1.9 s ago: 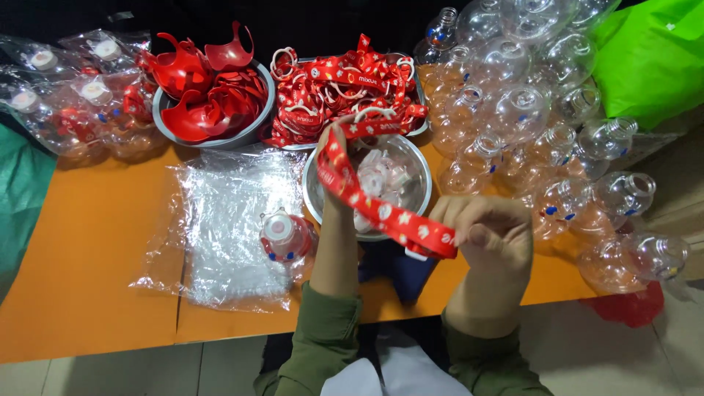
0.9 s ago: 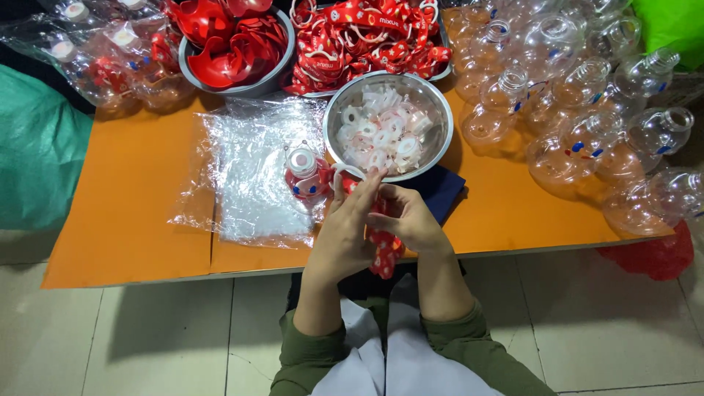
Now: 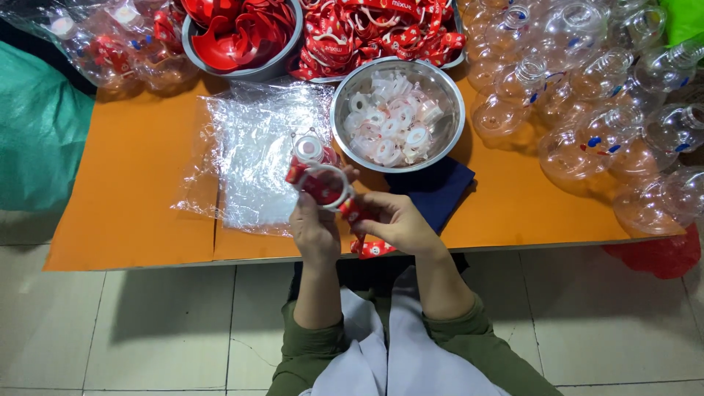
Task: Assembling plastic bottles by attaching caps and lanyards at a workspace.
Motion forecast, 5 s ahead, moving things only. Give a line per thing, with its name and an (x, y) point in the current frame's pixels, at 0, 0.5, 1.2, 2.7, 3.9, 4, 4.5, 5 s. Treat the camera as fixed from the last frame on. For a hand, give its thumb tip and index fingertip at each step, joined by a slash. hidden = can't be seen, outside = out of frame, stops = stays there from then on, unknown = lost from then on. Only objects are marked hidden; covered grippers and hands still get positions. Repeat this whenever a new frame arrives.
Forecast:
red printed lanyard with white ring: (347, 209) (341, 221) (368, 216) (360, 238) (366, 223) (351, 226) (368, 213) (372, 204)
left hand: (300, 195)/(328, 171) (306, 193)/(338, 186) (352, 198)/(371, 191) (304, 204)/(358, 193) (362, 229)/(359, 179) (352, 219)/(357, 179) (375, 242)/(388, 226) (378, 263)/(406, 248)
right hand: (349, 227)/(345, 213) (364, 215)/(363, 184) (378, 191)/(373, 189) (374, 220)/(370, 220) (351, 241)/(357, 236) (375, 217)/(372, 209) (385, 187)/(380, 196) (417, 124)/(404, 131)

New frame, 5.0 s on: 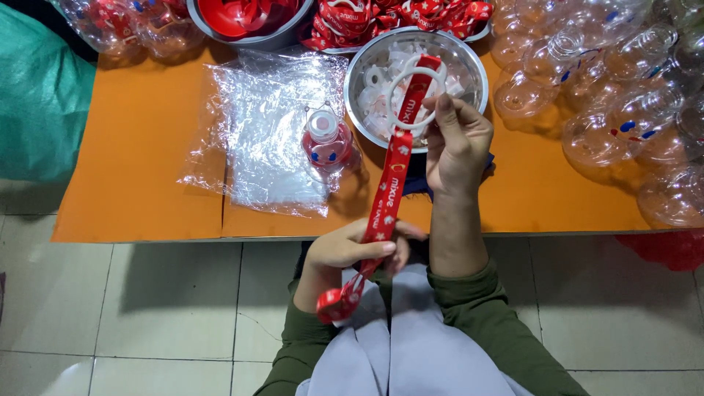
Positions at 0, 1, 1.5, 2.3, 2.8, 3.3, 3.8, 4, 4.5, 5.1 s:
red printed lanyard with white ring: (391, 187) (385, 187) (382, 176) (366, 187) (371, 184) (403, 183) (400, 145) (402, 141) (408, 138) (383, 172)
left hand: (394, 248)/(423, 234) (388, 194)/(399, 213) (388, 193)/(399, 199) (369, 191)/(376, 169) (377, 193)/(383, 168) (403, 227)/(425, 221) (378, 220)/(379, 207) (366, 225)/(367, 219) (371, 241)/(361, 221) (329, 227)/(327, 211)
right hand: (444, 102)/(428, 110) (410, 151)/(403, 153) (410, 139)/(406, 143) (390, 162)/(373, 166) (387, 160)/(387, 160) (430, 126)/(427, 128) (453, 81)/(451, 80) (463, 78)/(459, 75) (479, 54)/(476, 49) (430, 129)/(427, 129)

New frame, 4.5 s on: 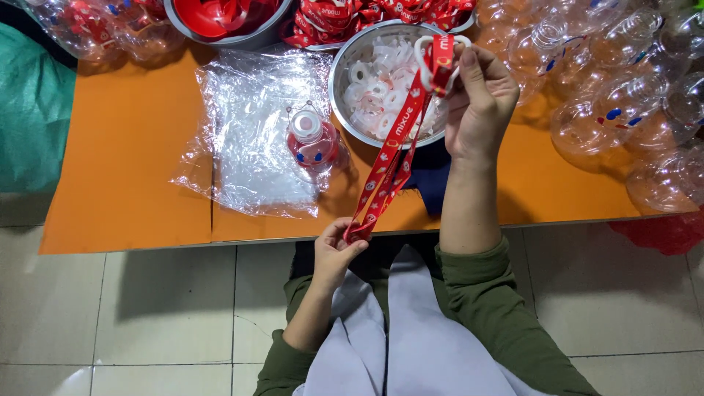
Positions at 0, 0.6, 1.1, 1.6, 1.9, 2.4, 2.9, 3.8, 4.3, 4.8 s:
red printed lanyard with white ring: (398, 141) (375, 176) (351, 191) (340, 202) (344, 191) (360, 194) (361, 183) (358, 175) (361, 173) (352, 175)
left hand: (366, 244)/(356, 224) (322, 233)/(319, 217) (247, 227)/(252, 221) (221, 230)/(229, 229) (232, 237)/(240, 248) (273, 251)/(274, 257) (251, 243)/(265, 234) (246, 240)/(261, 229) (251, 238)/(259, 218) (243, 240)/(242, 216)
right hand: (467, 55)/(463, 50) (420, 131)/(417, 132) (439, 159)/(433, 140) (447, 141)/(444, 143) (439, 154)/(451, 127) (469, 131)/(472, 135) (474, 128)/(475, 135) (454, 129)/(457, 137) stops

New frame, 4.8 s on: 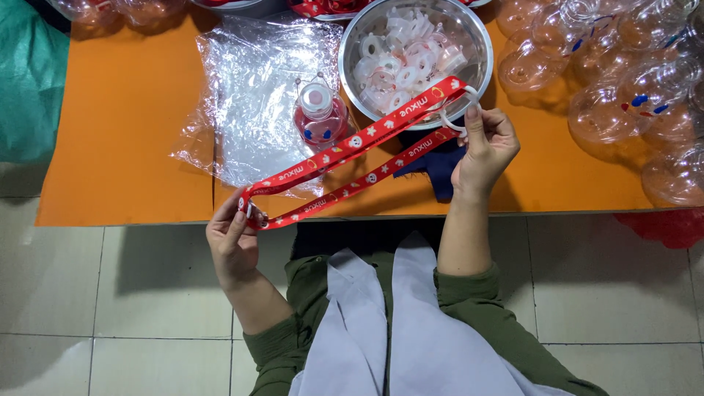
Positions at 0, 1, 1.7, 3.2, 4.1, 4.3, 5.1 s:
red printed lanyard with white ring: (357, 151) (346, 179) (340, 176) (352, 173) (395, 180) (377, 184) (394, 171)
left hand: (243, 214)/(243, 190) (218, 221)/(217, 194) (219, 236)/(208, 213) (241, 218)/(226, 200) (411, 214)/(396, 143) (373, 183)/(393, 166) (395, 197)/(410, 189)
right hand: (470, 105)/(471, 117) (477, 123)/(460, 143) (430, 138)/(464, 106) (462, 142)/(469, 122) (409, 175)/(398, 120) (388, 178)/(400, 123) (423, 137)/(420, 135)

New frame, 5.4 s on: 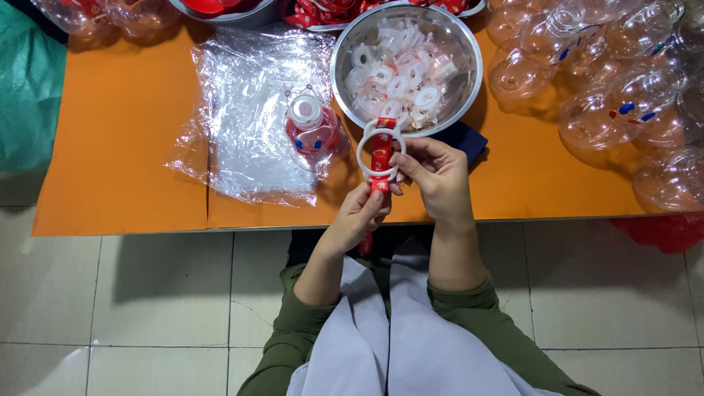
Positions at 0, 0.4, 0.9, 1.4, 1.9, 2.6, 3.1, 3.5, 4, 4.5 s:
red printed lanyard with white ring: (381, 171) (386, 170) (375, 170) (360, 195) (366, 202) (380, 191) (375, 194) (360, 196) (384, 182) (405, 160)
left hand: (381, 189)/(395, 193) (382, 187)/(394, 185) (371, 182)/(383, 181) (320, 170)/(358, 164) (369, 184)/(375, 166) (384, 197)/(394, 192) (357, 178)/(384, 189) (345, 177)/(366, 175) (388, 203)/(367, 150) (402, 227)/(401, 208)
right hand: (397, 154)/(398, 144) (401, 151)/(399, 145) (398, 148)/(399, 139) (374, 185)/(370, 183) (385, 182)/(380, 159) (387, 175)/(383, 173) (381, 168)/(385, 160) (374, 187)/(352, 187) (391, 158)/(391, 163) (425, 126)/(423, 133)

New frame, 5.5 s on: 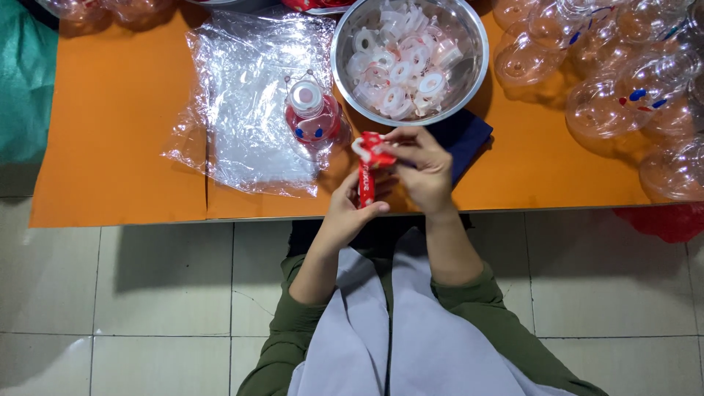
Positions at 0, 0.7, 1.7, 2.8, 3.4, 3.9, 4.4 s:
red printed lanyard with white ring: (371, 163) (366, 168) (366, 168) (356, 181) stops
capped clear snowman bottle with red cape: (311, 113) (311, 113) (311, 113) (328, 131) (322, 135) stops
clear plastic bag: (251, 105) (251, 105) (251, 105) (239, 111) (180, 100) (308, 168) (268, 165)
left hand: (393, 205)/(378, 160) (368, 182)/(367, 179) (349, 190)/(346, 184) (255, 153)/(249, 133) (250, 194)/(231, 169) (278, 204)/(292, 190) (304, 202)/(263, 179)
right hand: (376, 159)/(380, 147) (371, 165)/(369, 154) (376, 150)/(379, 127) (314, 150)/(333, 102) (341, 170)/(380, 94) (416, 207)/(388, 152) (353, 173)/(360, 145)

